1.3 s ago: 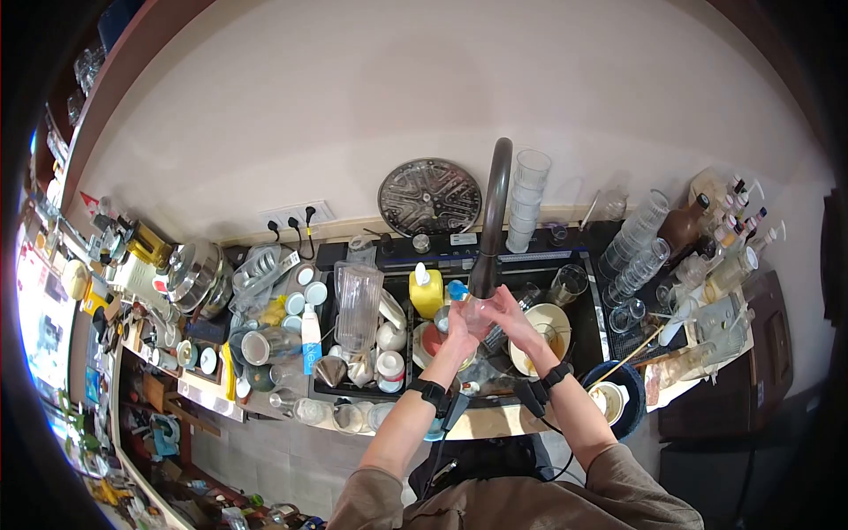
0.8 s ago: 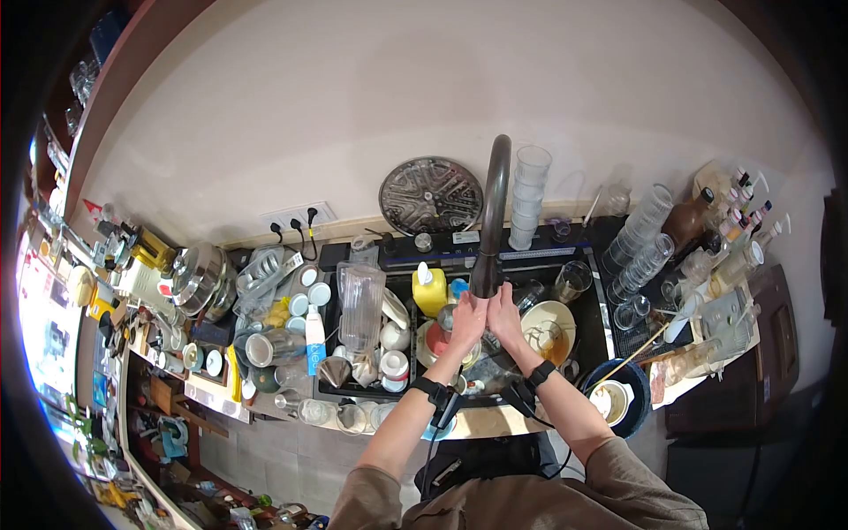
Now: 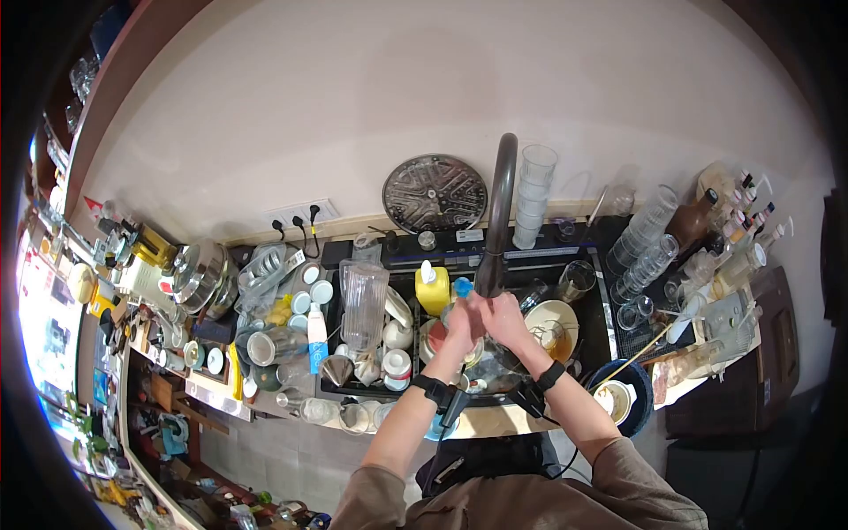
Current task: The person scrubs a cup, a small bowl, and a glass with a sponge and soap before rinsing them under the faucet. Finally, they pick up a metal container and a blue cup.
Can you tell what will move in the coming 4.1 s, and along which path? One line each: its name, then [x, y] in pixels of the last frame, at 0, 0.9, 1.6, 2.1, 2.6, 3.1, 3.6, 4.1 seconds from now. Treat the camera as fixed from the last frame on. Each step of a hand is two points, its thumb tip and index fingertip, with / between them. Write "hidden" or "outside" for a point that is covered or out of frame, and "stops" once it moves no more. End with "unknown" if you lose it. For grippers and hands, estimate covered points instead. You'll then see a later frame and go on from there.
small clear glass cup: [473, 315] [490, 309] [476, 310] [495, 311] [476, 318] [484, 311] [469, 321] [456, 317]
left hand: [461, 295]/[480, 300] [501, 317]/[496, 302] [467, 292]/[467, 295] [489, 299]/[485, 295] [465, 290]/[481, 302] [485, 307]/[474, 297] [471, 329]/[448, 312] [293, 366]/[295, 366]
right hand: [474, 300]/[479, 297] [502, 286]/[497, 288] [480, 289]/[485, 294] [499, 284]/[493, 301] [478, 298]/[481, 298] [495, 294]/[489, 302] [474, 297]/[472, 312] [470, 302]/[473, 317]

